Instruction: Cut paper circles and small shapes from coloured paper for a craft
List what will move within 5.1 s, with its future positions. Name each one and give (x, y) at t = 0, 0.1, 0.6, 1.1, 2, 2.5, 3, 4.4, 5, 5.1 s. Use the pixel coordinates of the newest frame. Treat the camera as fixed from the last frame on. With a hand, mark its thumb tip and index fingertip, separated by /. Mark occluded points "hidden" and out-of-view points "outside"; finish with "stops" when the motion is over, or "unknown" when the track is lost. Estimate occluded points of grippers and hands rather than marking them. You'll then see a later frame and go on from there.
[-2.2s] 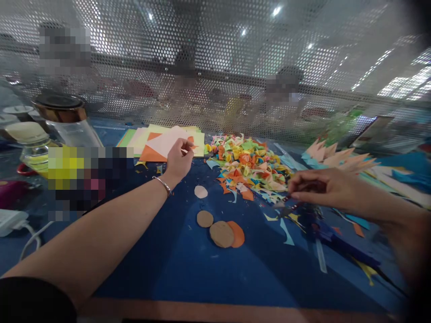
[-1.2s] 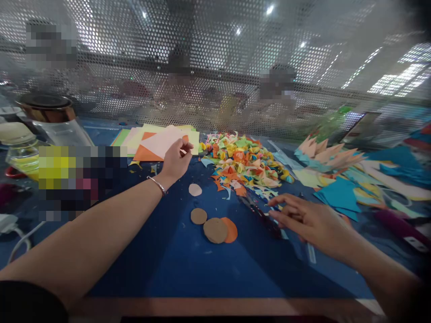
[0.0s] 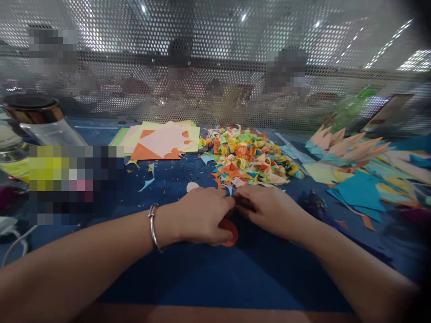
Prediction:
orange paper circle: (230, 233) (229, 234) (231, 192) (234, 182) (236, 180) (235, 180) (237, 181) (242, 183) (245, 186) (244, 187)
left hand: (254, 239)/(247, 221) (252, 244)/(247, 224) (248, 188)/(253, 183) (252, 181)/(252, 181) (266, 189)/(256, 186) (264, 189)/(254, 184) (264, 184)/(253, 183) (266, 186)/(254, 190) (267, 195)/(259, 185) (264, 196)/(261, 181)
right hand: (262, 207)/(263, 208) (260, 208)/(261, 207) (267, 198)/(263, 196) (270, 193)/(266, 195) (266, 193)/(269, 199) (263, 191)/(267, 194) (264, 190)/(269, 197) (262, 193)/(264, 195) (267, 193)/(274, 202) (267, 194)/(274, 202)

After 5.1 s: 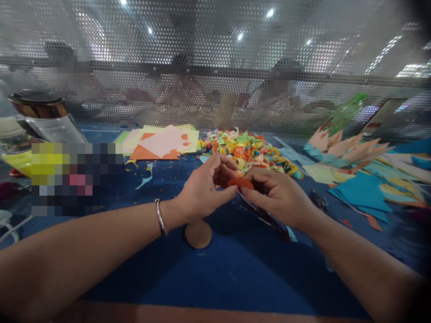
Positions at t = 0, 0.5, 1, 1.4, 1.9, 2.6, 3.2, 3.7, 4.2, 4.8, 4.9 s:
orange paper circle: (240, 184) (238, 190) (233, 178) (232, 183) (231, 188) (234, 198) (228, 181) (231, 185) (235, 186) stops
left hand: (261, 191)/(257, 175) (255, 200)/(257, 177) (249, 187)/(244, 165) (255, 191)/(251, 168) (251, 198)/(253, 174) (255, 205)/(266, 193) (253, 184)/(249, 183) (258, 185)/(259, 189) (261, 193)/(260, 195) (259, 193)/(257, 199) (258, 195)/(256, 201)
right hand: (263, 190)/(271, 198) (262, 198)/(266, 202) (266, 187)/(267, 190) (262, 190)/(267, 195) (267, 195)/(269, 200) (267, 197)/(269, 203) (262, 192)/(258, 190) (264, 191)/(264, 194) (263, 190)/(265, 193) (261, 190)/(261, 190) (261, 190)/(260, 192)

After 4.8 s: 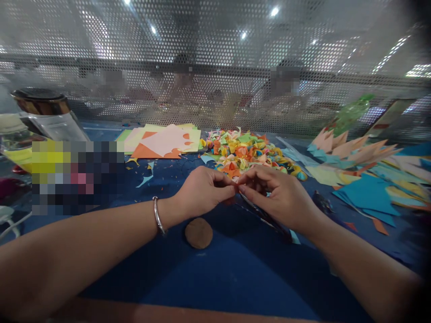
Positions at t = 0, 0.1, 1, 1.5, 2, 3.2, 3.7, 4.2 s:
orange paper circle: (236, 187) (236, 187) (234, 183) (230, 168) (234, 173) (228, 168) (225, 166) (234, 182)
thin blue glue brush: hidden hidden hidden hidden (321, 150) (292, 160) (250, 227) (250, 227)
left hand: (261, 193)/(259, 199) (260, 195)/(258, 200) (259, 190)/(253, 196) (255, 168)/(249, 175) (262, 175)/(256, 183) (253, 166)/(247, 172) (253, 169)/(245, 177) (259, 190)/(251, 196)
right hand: (263, 189)/(262, 190) (262, 190)/(262, 192) (263, 196)/(265, 200) (269, 196)/(264, 189) (310, 162)/(311, 160) (294, 164)/(295, 163) (262, 203)/(265, 208) (264, 184)/(264, 193)

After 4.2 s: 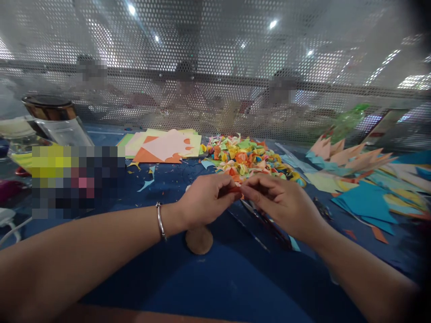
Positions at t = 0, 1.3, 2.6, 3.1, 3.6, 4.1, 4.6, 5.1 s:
orange paper circle: (235, 188) (229, 214) (226, 220) stops
small pale pink paper circle: hidden (194, 195) (229, 188) (229, 189) (237, 193) (236, 188) (239, 188) (240, 187)
left hand: (260, 196)/(251, 202) (234, 176)/(236, 177) (258, 201)/(255, 192) (259, 201)/(257, 197) (267, 206)/(266, 190) (269, 198)/(259, 186) (266, 196)/(259, 189) (266, 192)/(260, 187)
right hand: (264, 190)/(264, 198) (255, 207)/(261, 217) (262, 202)/(258, 201) (263, 201)/(259, 203) (264, 197)/(267, 204) (264, 194)/(265, 199) stops

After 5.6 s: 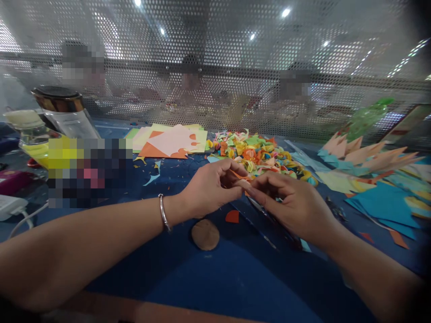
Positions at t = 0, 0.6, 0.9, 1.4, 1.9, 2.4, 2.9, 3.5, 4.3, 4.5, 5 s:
left hand: (270, 194)/(267, 181) (268, 199)/(267, 184) (268, 199)/(263, 188) (265, 203)/(264, 203) (264, 185)/(261, 191) (270, 189)/(268, 190) (270, 186)/(267, 183) (284, 194)/(275, 181) (275, 189)/(276, 183) (276, 190)/(275, 180) (279, 194)/(275, 177)
right hand: (269, 191)/(273, 197) (268, 198)/(276, 205) (269, 200)/(276, 207) (276, 206)/(276, 209) (277, 197)/(276, 196) (274, 196)/(274, 201) (273, 194)/(273, 195) (276, 186)/(277, 189) (274, 185)/(276, 186) (274, 186)/(274, 187) (276, 189)/(277, 193)

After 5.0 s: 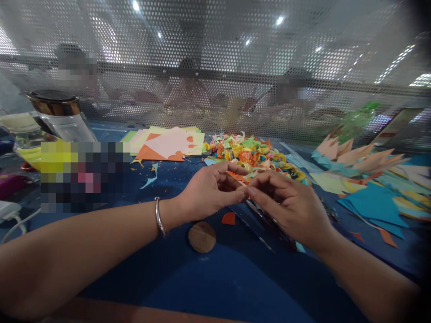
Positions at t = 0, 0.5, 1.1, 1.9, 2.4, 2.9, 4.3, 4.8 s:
small pale pink paper circle: (245, 187) (243, 187) (236, 178) (222, 166) (225, 167) (225, 175) (241, 186) (252, 185)
thin blue glue brush: (255, 231) (255, 231) (255, 231) (251, 195) (253, 195) (252, 202) (265, 217) (265, 217)
left hand: (275, 196)/(270, 179) (276, 199)/(269, 180) (263, 186)/(260, 177) (249, 169)/(244, 169) (247, 171)/(243, 170) (249, 182)/(247, 180) (271, 195)/(258, 182) (256, 228)/(256, 223)
right hand: (272, 191)/(273, 195) (270, 192)/(274, 200) (266, 200)/(270, 207) (276, 204)/(282, 208) (276, 201)/(283, 205) (275, 205)/(282, 208) (266, 193)/(265, 197) (271, 188)/(275, 196)

